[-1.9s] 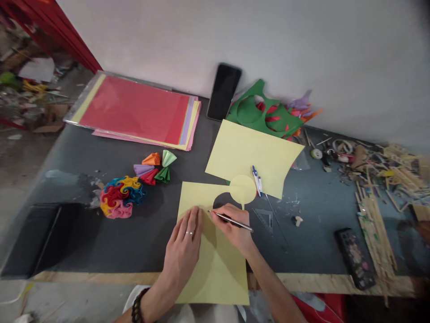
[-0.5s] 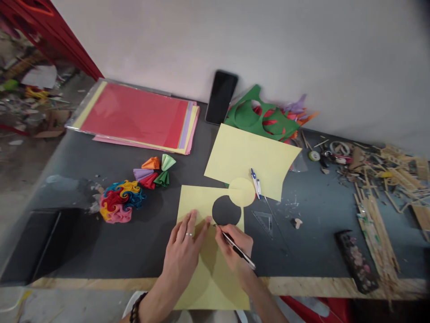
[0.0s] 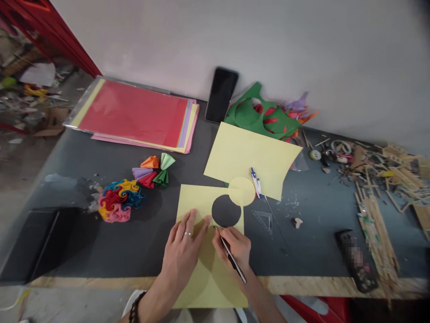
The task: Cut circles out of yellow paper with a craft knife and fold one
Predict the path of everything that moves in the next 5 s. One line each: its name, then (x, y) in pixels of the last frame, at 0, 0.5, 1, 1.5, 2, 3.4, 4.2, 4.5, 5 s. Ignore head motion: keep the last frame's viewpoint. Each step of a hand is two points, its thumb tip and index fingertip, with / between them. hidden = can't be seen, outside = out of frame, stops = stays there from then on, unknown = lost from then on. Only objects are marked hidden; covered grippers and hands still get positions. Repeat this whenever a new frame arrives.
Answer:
craft knife: (231, 256) (228, 266) (236, 260) (226, 262) (224, 262) (227, 245) (231, 225) (230, 227) (232, 230)
yellow paper sheet with round holes: (211, 245) (211, 245) (211, 245) (210, 253) (211, 254) (202, 233) (204, 230) stops
left hand: (194, 235)/(209, 218) (194, 235)/(209, 219) (195, 241)/(208, 223) (197, 254)/(206, 234) (194, 255)/(208, 234) (206, 256)/(208, 238) (194, 254)/(210, 235) (192, 250)/(206, 230) (191, 249)/(207, 230)
right hand: (218, 233)/(218, 244) (218, 238)/(217, 248) (223, 235)/(219, 226) (219, 239)/(213, 234) (221, 239)/(213, 236) (220, 225)/(214, 211) (214, 223)/(211, 226) stops

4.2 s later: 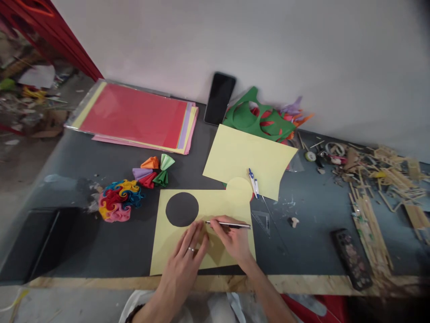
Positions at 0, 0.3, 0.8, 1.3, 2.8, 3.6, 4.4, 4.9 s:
craft knife: (229, 224) (229, 226) (230, 229) (233, 233) (239, 255) (234, 275) (240, 258) (244, 248)
right hand: (213, 222)/(210, 226) (212, 222)/(210, 226) (214, 224)/(210, 227) (217, 227)/(211, 228) (225, 243)/(219, 240) (223, 249)/(219, 250) unknown

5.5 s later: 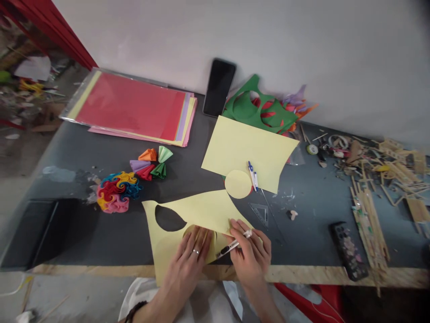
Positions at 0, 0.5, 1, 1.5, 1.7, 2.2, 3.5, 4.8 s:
craft knife: (233, 245) (223, 222) (253, 221) (243, 231) (243, 231) (243, 235) (253, 257) (240, 244)
left hand: (197, 256)/(210, 236) (200, 249)/(215, 231) (202, 242)/(215, 224) (202, 239)/(215, 222) (202, 240)/(215, 222) (199, 241)/(215, 222) (214, 241)/(215, 220) (209, 237)/(217, 220)
right hand: (229, 232)/(228, 231) (219, 210)/(212, 206) (230, 220)/(230, 217) (226, 225)/(223, 223) (225, 224)/(222, 222) (227, 227)/(222, 223) (238, 237)/(235, 225) (231, 231)/(226, 217)

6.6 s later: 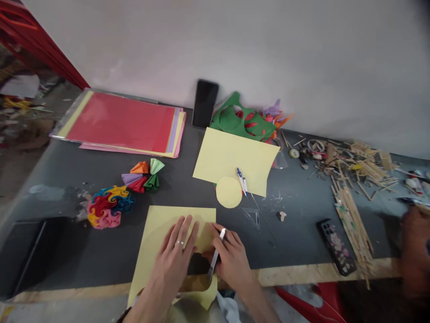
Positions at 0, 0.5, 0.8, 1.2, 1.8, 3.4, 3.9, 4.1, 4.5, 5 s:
craft knife: (216, 254) (229, 217) (219, 206) (218, 204) (222, 211) hidden hidden hidden (231, 242) (231, 249)
left hand: (189, 245)/(198, 226) (192, 237)/(200, 220) (190, 237)/(199, 220) (189, 238)/(201, 219) (189, 237)/(198, 218) (194, 234)/(206, 216) (190, 236)/(209, 217) (190, 236)/(209, 217) (191, 237)/(212, 218) (193, 236)/(212, 217)
right hand: (213, 248)/(202, 234) (213, 214)/(211, 212) (202, 206)/(202, 207) (203, 206)/(202, 208) (207, 208)/(204, 210) unknown

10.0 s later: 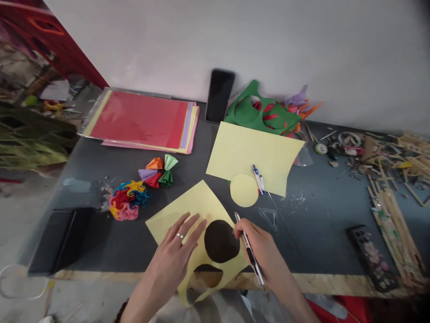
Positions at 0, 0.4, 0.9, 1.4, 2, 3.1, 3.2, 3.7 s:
craft knife: (249, 250) (249, 221) (242, 214) (230, 212) (229, 214) (234, 224) (235, 226) (234, 232)
yellow paper sheet with round holes: (200, 240) (228, 244) stops
left hand: (185, 242)/(208, 222) (196, 236)/(205, 219) (197, 238)/(206, 223) (196, 236)/(209, 217) stops
right hand: (243, 232)/(241, 242) (247, 209)/(240, 214) (224, 210)/(219, 213) (212, 206)/(210, 206) (210, 208)/(208, 209) (217, 215)/(213, 215) (217, 216)/(214, 216) (218, 219)/(215, 219)

